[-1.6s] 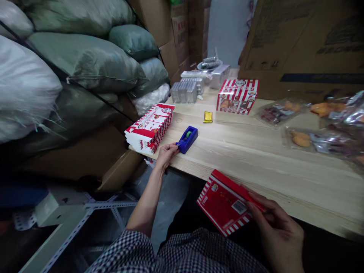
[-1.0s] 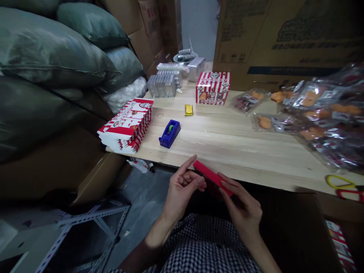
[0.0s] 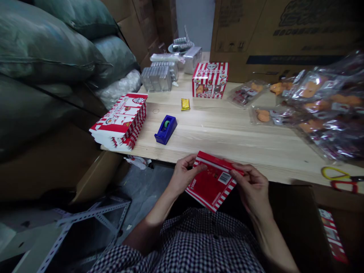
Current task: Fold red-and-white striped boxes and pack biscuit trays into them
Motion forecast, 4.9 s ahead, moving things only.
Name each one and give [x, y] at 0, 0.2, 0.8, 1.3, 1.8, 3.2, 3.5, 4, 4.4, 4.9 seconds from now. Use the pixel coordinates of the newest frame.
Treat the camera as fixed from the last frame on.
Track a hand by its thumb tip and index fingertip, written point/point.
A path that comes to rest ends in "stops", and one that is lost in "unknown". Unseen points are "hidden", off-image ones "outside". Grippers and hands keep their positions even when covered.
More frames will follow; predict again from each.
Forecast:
red-and-white striped box: [212, 182] [216, 177] [207, 144] [207, 141] [206, 143] [210, 155] [212, 155] [211, 155] stops
clear-wrapped biscuit tray: [272, 116] [272, 116] [273, 110] [271, 117] [221, 199] [168, 163] [169, 161] [175, 158] [177, 156] [178, 155]
left hand: [206, 167]/[206, 158] [205, 168]/[206, 159] [198, 137]/[198, 128] [199, 147]/[202, 140] [196, 169]/[201, 154] [170, 158]/[171, 153] [164, 158]/[163, 153] [178, 157]/[176, 155] [178, 154]/[175, 154] [185, 155]/[182, 155]
right hand: [232, 173]/[234, 170] [246, 162]/[246, 160] [253, 123]/[262, 118] [283, 125]/[273, 128] [250, 172]/[248, 186] [205, 171]/[193, 143] [205, 170]/[195, 143] [202, 169]/[193, 145] [200, 170]/[190, 146] [199, 170]/[190, 147]

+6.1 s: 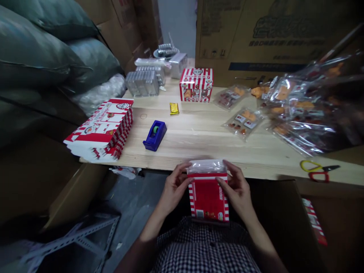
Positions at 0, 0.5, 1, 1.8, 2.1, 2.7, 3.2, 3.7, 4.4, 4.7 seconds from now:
red-and-white striped box: [208, 196] [203, 201] [203, 203] [207, 200] [206, 202] [207, 200] [209, 203] [207, 209] stops
left hand: [192, 179]/[190, 166] [190, 178]/[198, 172] [195, 188]/[198, 187] [182, 175]/[188, 174] [194, 183]/[192, 183] [198, 183]/[202, 173] [199, 182]/[204, 177] [196, 178]/[202, 177] [204, 178]/[207, 175] [203, 179]/[206, 178]
right hand: [220, 179]/[225, 161] [211, 182]/[206, 178] [210, 188]/[212, 192] [221, 187]/[218, 193] [219, 190]/[217, 196] [221, 181]/[217, 174] [221, 184]/[214, 180] [216, 181]/[211, 180] [214, 179]/[210, 177] [213, 180]/[208, 178]

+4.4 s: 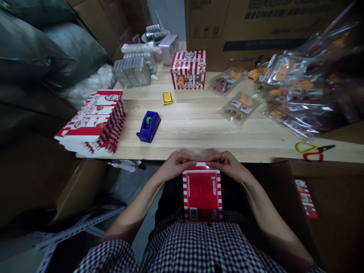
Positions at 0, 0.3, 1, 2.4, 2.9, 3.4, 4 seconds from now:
red-and-white striped box: [202, 193] [202, 194] [204, 195] [202, 192] [199, 173] [191, 169] [197, 173]
left hand: [197, 165]/[201, 162] [196, 166]/[200, 165] [192, 178]/[195, 169] [139, 131]/[139, 135] [149, 149]/[151, 150] [185, 166]/[172, 153] [185, 167]/[174, 157]
right hand: [207, 165]/[204, 164] [206, 166]/[202, 165] [217, 176]/[208, 170] [213, 172]/[210, 169] [217, 173]/[212, 168] [206, 184]/[198, 178] [213, 176]/[207, 173]

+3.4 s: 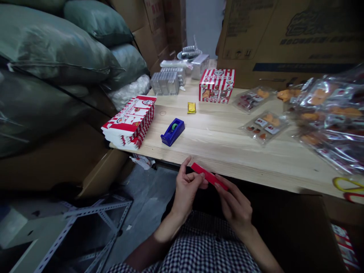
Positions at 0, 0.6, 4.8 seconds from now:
left hand: [205, 172]/[191, 158] [203, 174]/[193, 163] [217, 197]/[206, 168]
right hand: [222, 196]/[216, 187] [230, 189]/[226, 184] [247, 202]/[251, 177]

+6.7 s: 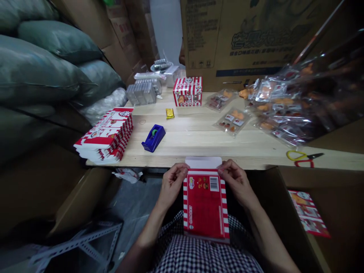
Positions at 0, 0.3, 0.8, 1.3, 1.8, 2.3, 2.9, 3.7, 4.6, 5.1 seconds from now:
red-and-white striped box: [205, 202] [203, 196] [198, 190] [199, 188] [197, 191] [197, 190] [198, 192] stops
left hand: [187, 170]/[189, 170] [187, 167]/[191, 171] [183, 164]/[188, 168] [184, 162]/[187, 158] [187, 167]/[192, 162] [191, 167]/[195, 162] [187, 169]/[190, 163] [189, 164]/[193, 162] [197, 165]/[197, 168] [196, 167]/[200, 169]
right hand: [220, 170]/[222, 172] [216, 166]/[219, 172] [209, 164]/[210, 167] [209, 163]/[213, 149] [208, 166]/[206, 165] [206, 165]/[201, 159] [209, 166]/[204, 162] [205, 163]/[200, 162] [204, 163]/[202, 166] [214, 166]/[205, 163]

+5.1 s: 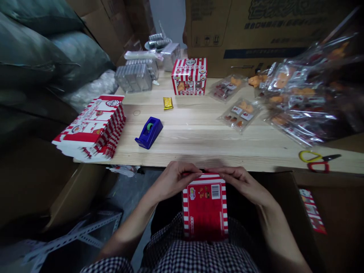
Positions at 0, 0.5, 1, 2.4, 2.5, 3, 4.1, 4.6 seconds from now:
red-and-white striped box: [205, 206] [205, 207] [205, 208] [200, 205] [197, 203] [194, 203] [198, 209] [201, 209]
left hand: [200, 175]/[205, 177] [188, 177]/[193, 170] [185, 182]/[191, 173] [182, 176]/[185, 172] [180, 173]/[183, 168] [179, 174]/[183, 170] [191, 188]/[197, 185] [200, 195]/[208, 190]
right hand: [221, 174]/[210, 169] [223, 183]/[212, 174] [220, 181]/[211, 171] [213, 177]/[207, 167] [213, 175]/[207, 165] [210, 178]/[203, 167] [202, 192]/[202, 182] [211, 196]/[209, 188]

